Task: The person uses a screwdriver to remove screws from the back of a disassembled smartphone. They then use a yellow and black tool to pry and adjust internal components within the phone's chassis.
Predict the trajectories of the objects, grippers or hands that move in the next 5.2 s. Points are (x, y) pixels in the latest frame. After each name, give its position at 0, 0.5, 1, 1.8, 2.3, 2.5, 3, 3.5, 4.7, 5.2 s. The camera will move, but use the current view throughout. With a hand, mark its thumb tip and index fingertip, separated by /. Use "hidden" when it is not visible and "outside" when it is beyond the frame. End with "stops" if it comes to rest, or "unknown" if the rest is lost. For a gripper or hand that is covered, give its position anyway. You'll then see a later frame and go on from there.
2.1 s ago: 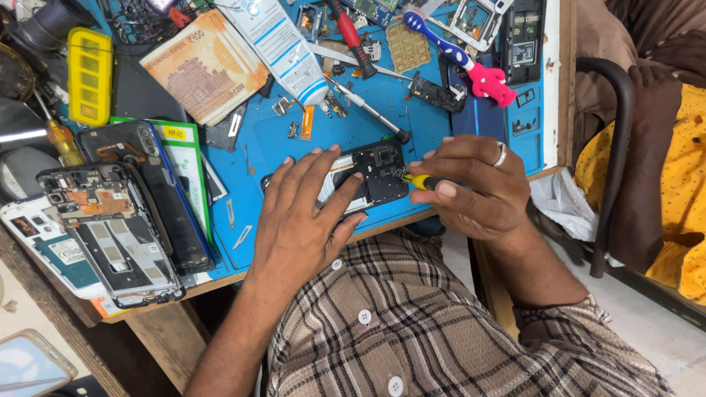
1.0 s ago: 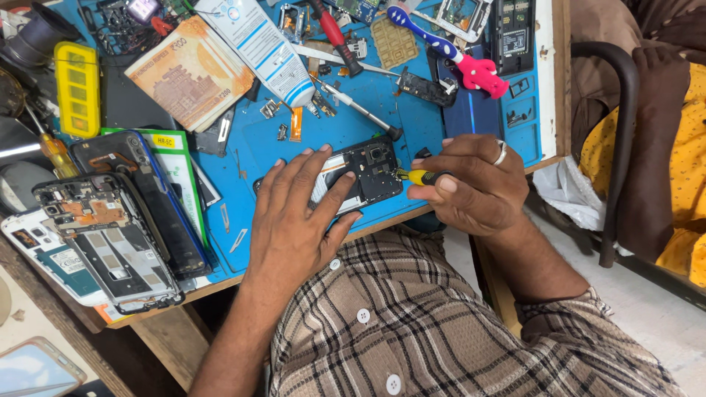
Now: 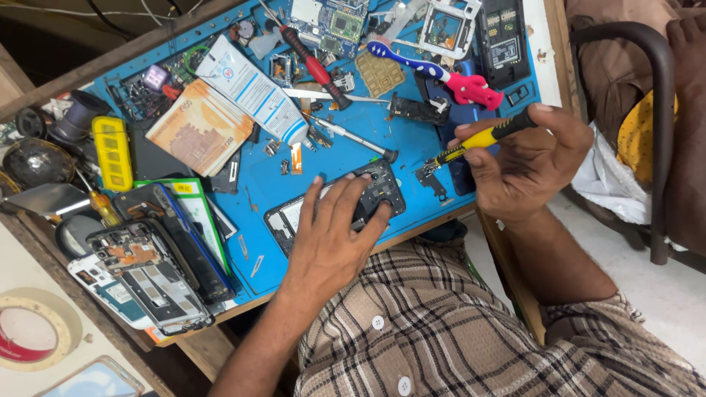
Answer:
yellow and black screwdriver: (479, 140) (473, 103) (404, 118) (397, 141) (390, 125) (390, 126) (388, 131) (394, 137) (405, 144) (421, 109)
left hand: (371, 227)/(383, 204) (356, 199)/(341, 200) (343, 189)/(321, 171) (340, 192)/(334, 174) (344, 188)/(333, 165) (344, 188)/(333, 165) (340, 187)/(330, 170) (344, 189)/(330, 172) (321, 183)/(326, 169) (339, 185)/(334, 161)
right hand: (471, 153)/(536, 110) (475, 114)/(547, 67) (404, 125)/(449, 84) (395, 150)/(442, 100) (376, 125)/(435, 51) (379, 126)/(434, 53) (374, 129)/(434, 61) (385, 143)/(444, 91) (391, 158)/(465, 120) (412, 124)/(476, 75)

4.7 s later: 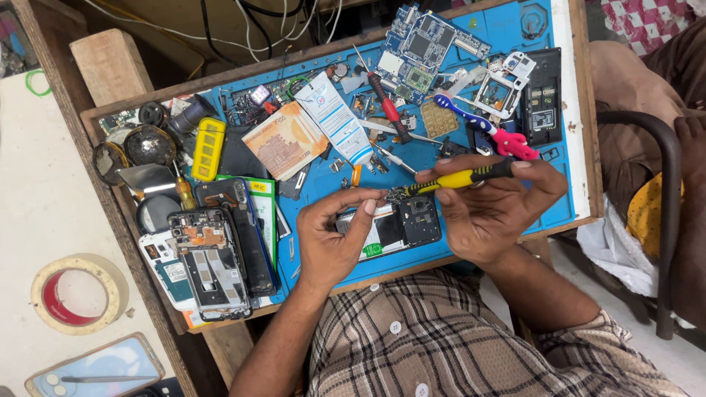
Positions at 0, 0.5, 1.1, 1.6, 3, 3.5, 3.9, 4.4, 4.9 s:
yellow and black screwdriver: (453, 180) (466, 156) (455, 187) (449, 196) (362, 257) (362, 249) (354, 235) (344, 221) (344, 236)
left hand: (372, 203)/(377, 193) (384, 210)/(384, 189) (381, 206)/(381, 195) (365, 218)/(366, 207) (341, 285)/(316, 263) (337, 283)/(323, 269) (336, 281)/(312, 256) (340, 279)/(321, 256) (338, 280)/(320, 262)
right hand: (438, 190)/(506, 166) (457, 167)/(514, 136) (443, 192)/(510, 172) (433, 199)/(508, 180) (355, 256)/(386, 244) (362, 254)/(382, 248) (352, 237)/(374, 229) (343, 227)/(361, 216) (344, 239)/(360, 231)

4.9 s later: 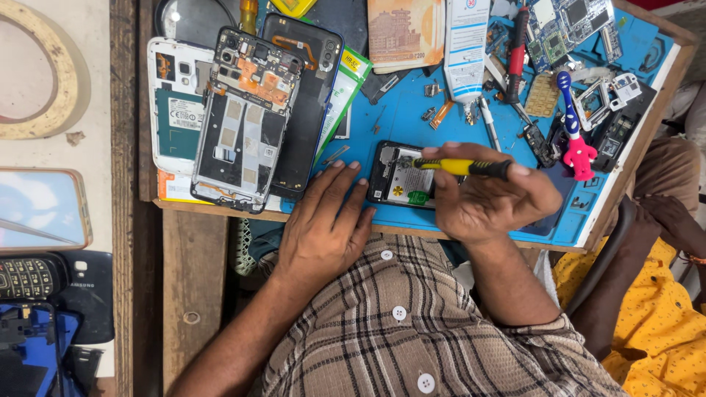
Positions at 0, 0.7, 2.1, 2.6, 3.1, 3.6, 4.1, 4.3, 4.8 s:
yellow and black screwdriver: (456, 167) (437, 171) hidden (420, 156) (575, 121) (525, 131) (513, 124) stops
left hand: (370, 211)/(362, 183) (369, 209)/(359, 180) (366, 279)/(352, 246) (373, 199)/(369, 155) (379, 196)/(379, 150) (460, 183)/(467, 157) (464, 172)/(470, 153) (463, 172)/(468, 157) (459, 166)/(469, 163)
right hand: (436, 170)/(506, 169) (420, 177)/(479, 174) (357, 262)/(377, 243) (388, 173)/(440, 148) (556, 133)/(655, 115) (527, 143)/(569, 108) (518, 135)/(552, 97) (516, 136)/(550, 98) (516, 136)/(549, 104)

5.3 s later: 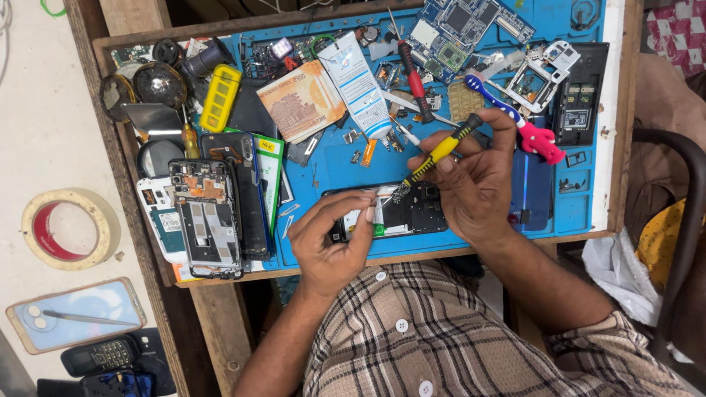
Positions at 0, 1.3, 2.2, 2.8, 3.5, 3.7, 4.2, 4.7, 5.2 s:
yellow and black screwdriver: (441, 150) (448, 177) (390, 201) (405, 167) (397, 196) (404, 200) (391, 218) (391, 266) (387, 261)
left hand: (368, 207)/(365, 199) (364, 221)/(373, 202) (346, 252)/(325, 234) (340, 255)/(320, 235) (342, 254)/(328, 247) (339, 252)/(333, 246) (356, 246)/(348, 226) (359, 246)/(345, 240) (355, 251)/(350, 250)
right hand: (444, 158)/(477, 115) (442, 183)/(505, 155) (389, 207)/(422, 186) (401, 174)/(438, 132) (393, 208)/(433, 167) (400, 210)/(441, 171) (391, 227)/(424, 204) (412, 287)/(380, 257) (391, 255)/(408, 277)

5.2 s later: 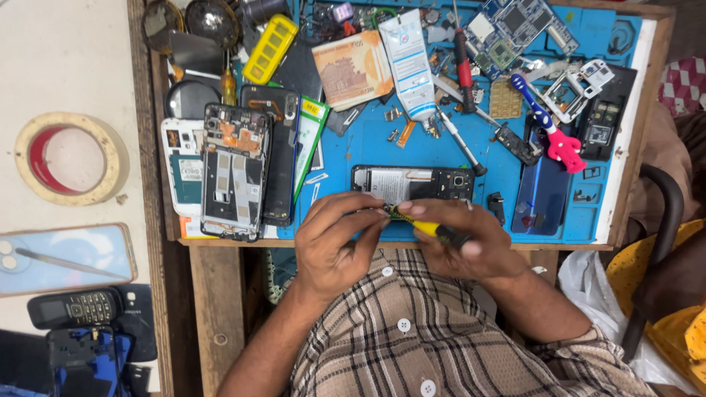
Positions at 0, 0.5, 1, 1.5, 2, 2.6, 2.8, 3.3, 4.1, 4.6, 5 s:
yellow and black screwdriver: (428, 227) (468, 199) (469, 199) (465, 200) (427, 202) (397, 222) (387, 230) (411, 186) (413, 226) (408, 209) (411, 202)
left hand: (381, 220)/(380, 217) (376, 211)/(370, 208) (378, 212)/(374, 209) (380, 212)/(378, 205) (352, 233)/(343, 218) (359, 232)/(342, 216) (359, 232)/(345, 216) (360, 231)/(349, 217) (360, 233)/(356, 223) stops
right hand: (422, 227)/(463, 238) (456, 208)/(522, 188) (457, 208)/(526, 185) (456, 208)/(521, 186) (421, 207)/(469, 194) (394, 229)/(428, 223) (382, 232)/(415, 234) (407, 191)/(450, 163) (420, 220)/(418, 198) (405, 216)/(451, 194) (409, 209)/(449, 184)

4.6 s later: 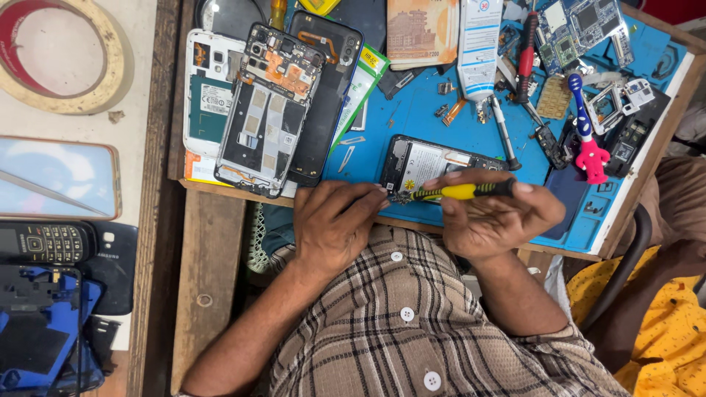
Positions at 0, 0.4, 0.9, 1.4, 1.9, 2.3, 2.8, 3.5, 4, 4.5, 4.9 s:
yellow and black screwdriver: (457, 192) (457, 185) (461, 183) (454, 190) (433, 201) (428, 195) (452, 162) (444, 198) (448, 194) (439, 192) (420, 197)
left hand: (379, 205)/(382, 194) (384, 205)/(382, 196) (384, 204)/(382, 195) (390, 209)/(370, 163) (388, 208)/(374, 165) (387, 205)/(383, 176) (390, 204)/(384, 188) (383, 202)/(378, 195) (387, 204)/(382, 177) (387, 202)/(376, 163) (387, 202)/(378, 163)
right hand: (447, 198)/(516, 186) (448, 191)/(510, 175) (451, 192)/(515, 173) (444, 195)/(503, 188) (420, 205)/(471, 207) (418, 205)/(465, 196) (444, 169)/(500, 143) (432, 206)/(491, 200) (436, 199)/(493, 198) (426, 198)/(480, 197) (403, 210)/(448, 193)

